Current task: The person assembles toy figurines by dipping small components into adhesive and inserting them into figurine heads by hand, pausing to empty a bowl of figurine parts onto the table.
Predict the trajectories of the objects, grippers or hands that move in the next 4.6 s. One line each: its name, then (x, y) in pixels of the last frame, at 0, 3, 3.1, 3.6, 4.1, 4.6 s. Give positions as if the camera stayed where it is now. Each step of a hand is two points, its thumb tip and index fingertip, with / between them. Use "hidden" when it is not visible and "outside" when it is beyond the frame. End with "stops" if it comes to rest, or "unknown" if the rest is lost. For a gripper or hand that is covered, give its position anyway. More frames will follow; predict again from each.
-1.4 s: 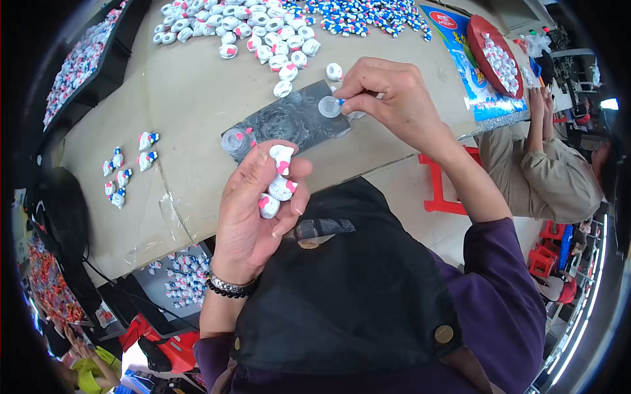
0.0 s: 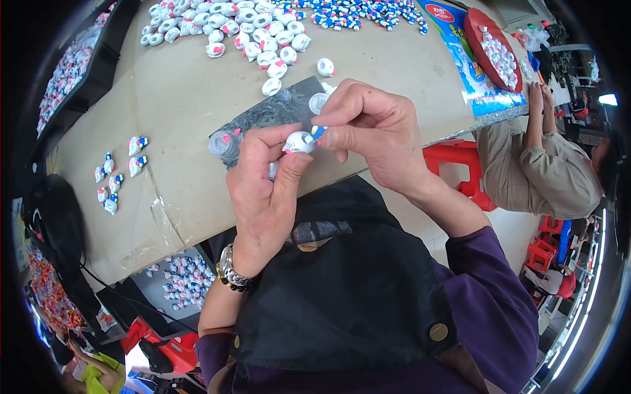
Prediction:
white cat figurine head with pink bow: (298, 144) (118, 115) (118, 115) hidden hidden hidden
small blue figurine body: (317, 133) (117, 125) (117, 125) hidden hidden hidden
white cat figurine head with pink bow: hidden (283, 178) (286, 175) (286, 191) (298, 190) (318, 188)
small blue figurine body: hidden (317, 162) (321, 161) (330, 122) (348, 104) (377, 110)
white cat figurine head with pink bow: (273, 170) hidden hidden (282, 224) (293, 214) (304, 211)
left hand: (304, 149)/(292, 131) (304, 165)/(294, 177) (310, 163)/(299, 175) (297, 192)/(295, 179) (293, 189)/(299, 179) (312, 185)/(328, 184)
right hand: (321, 137)/(323, 127) (324, 171)/(323, 157) (330, 169)/(329, 155) (339, 125)/(342, 115) (353, 112)/(356, 104) (382, 115)/(385, 107)

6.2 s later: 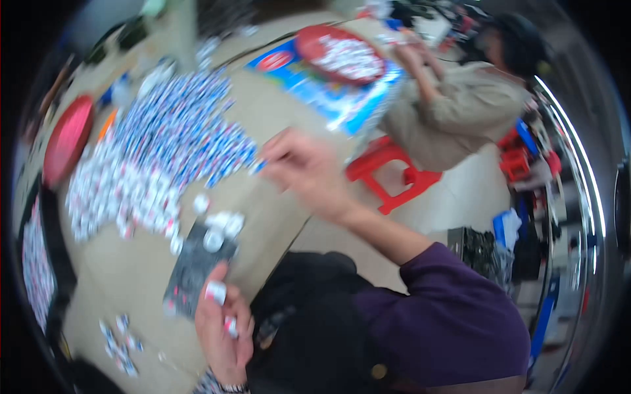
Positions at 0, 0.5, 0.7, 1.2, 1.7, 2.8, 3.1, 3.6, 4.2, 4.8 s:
white cat figurine head with pink bow: (216, 292) (231, 297) (236, 296) (241, 302) (239, 317) (217, 297) (213, 288) (209, 273) (212, 308) (122, 340)
small blue figurine body: (258, 166) (447, 93) hidden hidden hidden hidden hidden (213, 260) (215, 308) (122, 334)
white cat figurine head with pink bow: (231, 325) (239, 326) (243, 326) (243, 327) (244, 340) (232, 332) (231, 325) hidden hidden hidden
left hand: (202, 290)/(219, 265) (218, 291)/(234, 287) (222, 293)/(236, 285) (230, 299)/(243, 289) (228, 311)/(240, 302) (208, 301)/(216, 282) (205, 294)/(211, 273) (209, 277)/(208, 261) (219, 311)/(200, 300) (125, 350)/(115, 350)
right hand: (279, 147)/(280, 144) (449, 94)/(449, 94) (462, 102)/(463, 103) (407, 68)/(408, 65) (451, 30)/(458, 22) (223, 228)/(218, 228) (225, 230)/(218, 231) (218, 259)/(212, 253) (219, 298)/(206, 297) (224, 173)/(213, 172)

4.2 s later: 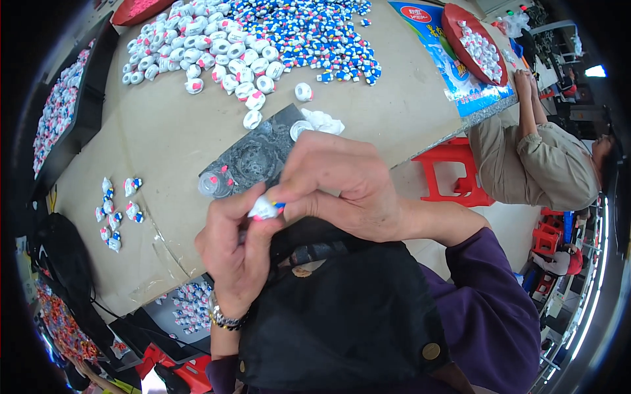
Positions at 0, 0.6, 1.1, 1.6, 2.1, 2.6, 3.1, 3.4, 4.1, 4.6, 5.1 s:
white cat figurine head with pink bow: (262, 208) (120, 209) hidden hidden hidden hidden hidden hidden hidden hidden hidden
small blue figurine body: (279, 207) (124, 202) hidden hidden hidden hidden hidden hidden hidden hidden hidden
white cat figurine head with pink bow: hidden hidden (249, 224) (257, 197) (262, 198) (272, 181) (273, 195) (240, 208) hidden hidden hidden
small blue figurine body: hidden (324, 76) (308, 131) (303, 134) (303, 136) (296, 165) (288, 193) (256, 207) hidden hidden hidden
left hand: (269, 214)/(253, 192) (119, 222)/(107, 219) (248, 238)/(243, 212) (246, 212)/(256, 169) (247, 207)/(260, 171) (261, 187)/(268, 159) (278, 203)/(268, 179) (238, 214)/(227, 192) (170, 153)/(168, 120) (262, 125)/(272, 90) (228, 143)/(232, 121)
right hand: (289, 197)/(277, 189) (337, 79)/(327, 72) (321, 131)/(314, 120) (316, 132)/(312, 129) (318, 132)/(310, 125) (304, 164)/(299, 155) (291, 195)/(292, 186) (270, 203)/(253, 183) (363, 79)/(367, 72) (367, 85)/(367, 76) (362, 85)/(358, 74)

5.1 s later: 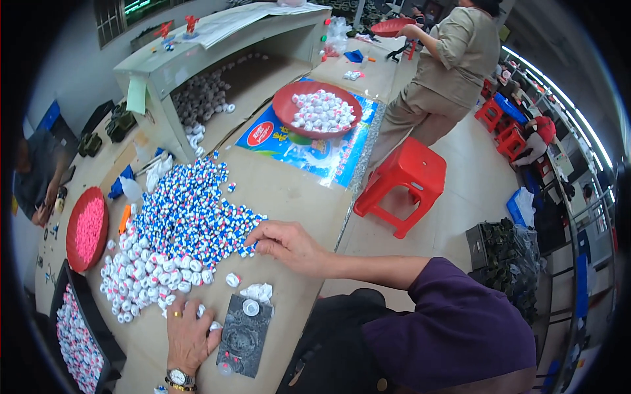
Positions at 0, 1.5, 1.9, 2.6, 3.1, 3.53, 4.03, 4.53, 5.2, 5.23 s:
small blue figurine body: (250, 246) (278, 241) (278, 241) (287, 234) (274, 239) (255, 262) (256, 268) (262, 279) (255, 294) (254, 297)
white cat figurine head with pink bow: hidden (204, 331) (209, 327) (204, 310) (195, 322) (154, 368) (238, 376) (270, 360) stops
handful of white cat figurine heads: hidden (191, 341) hidden hidden (194, 332) (163, 383) outside (290, 382) (283, 377) (284, 377)
left hand: (217, 330)/(210, 315) (203, 338)/(196, 332) (208, 337)/(202, 321) (204, 320)/(198, 313) (203, 325)/(192, 316) (142, 364)/(137, 344) (224, 379)/(229, 359) (252, 364)/(264, 338) stops
right hand: (260, 247)/(252, 242) (278, 243)/(270, 240) (279, 246)/(273, 240) (285, 228)/(276, 231) (277, 239)/(266, 233) (262, 262)/(249, 256) (260, 264)/(250, 262) (262, 272)/(255, 271) (256, 290)/(252, 289) (256, 292)/(252, 290)

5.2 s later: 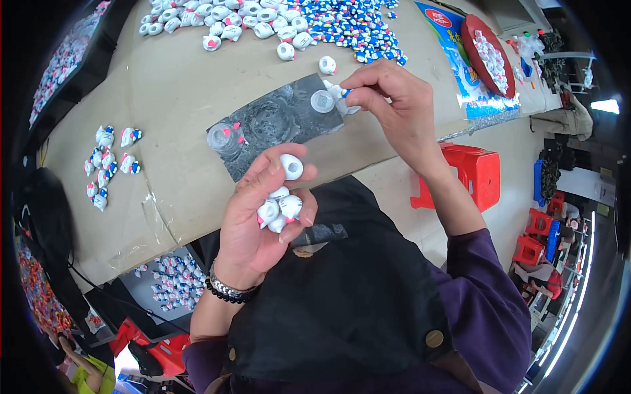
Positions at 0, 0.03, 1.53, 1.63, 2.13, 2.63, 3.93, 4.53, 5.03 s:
small blue figurine body: (345, 95) (342, 96) (321, 150) (315, 149) hidden hidden hidden hidden hidden
white cat figurine head with pink bow: (290, 166) (291, 167) (306, 153) (301, 152) hidden hidden hidden hidden hidden
handful of white cat figurine heads: (279, 209) (280, 210) (292, 184) (288, 183) (124, 194) hidden (208, 190) (228, 197) (249, 194)
small blue figurine body: hidden hidden hidden hidden (391, 56) (408, 50) (359, 80) (371, 83) (381, 84)
left hand: (262, 156)/(300, 144) (265, 156)/(300, 145) (319, 163)/(310, 148) (311, 162)/(305, 147) (104, 172)/(106, 164) (79, 192)/(90, 169) (178, 171)/(210, 168) (205, 179)/(227, 186) (223, 182)/(252, 170)
right hand: (352, 92)/(350, 86) (349, 93)/(348, 87) (322, 160)/(325, 145) (315, 159)/(318, 143) (384, 65)/(400, 55) (414, 52)/(418, 48) (361, 85)/(350, 76) (369, 90)/(360, 77) (381, 89)/(373, 78)

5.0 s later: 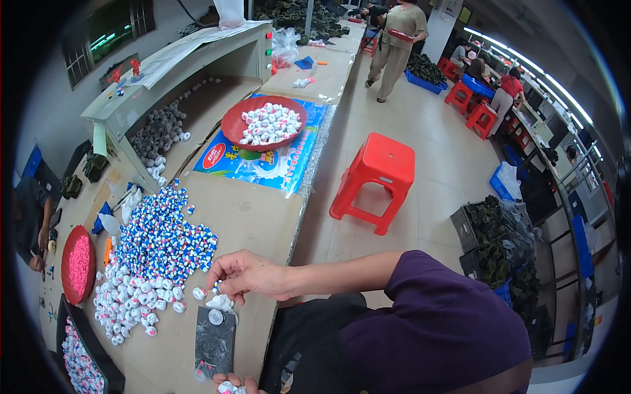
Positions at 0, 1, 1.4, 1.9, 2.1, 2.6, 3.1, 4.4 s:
handful of white cat figurine heads: (232, 389) (240, 393) outside outside outside outside (251, 389) (242, 365)
white cat figurine head with pink bow: hidden (223, 380) (218, 386) (221, 385) (224, 373) (229, 375) (230, 366) (216, 343)
small blue figurine body: (217, 287) (211, 289) (211, 277) (217, 303) (217, 303) (215, 304) (214, 311) (217, 335)
left hand: (217, 393)/(221, 380) (219, 386)/(221, 375) (207, 389)/(212, 371) (211, 393)/(215, 373) (212, 384)/(221, 361) (217, 380)/(229, 361) (220, 375)/(227, 357) (211, 349)/(219, 342)
right hand: (219, 290)/(212, 289) (212, 293)/(208, 292) (216, 280)/(209, 275) (218, 301)/(213, 298) (218, 300)/(213, 298) (220, 300)/(213, 296) (216, 306)/(211, 305) (218, 333)/(214, 330)

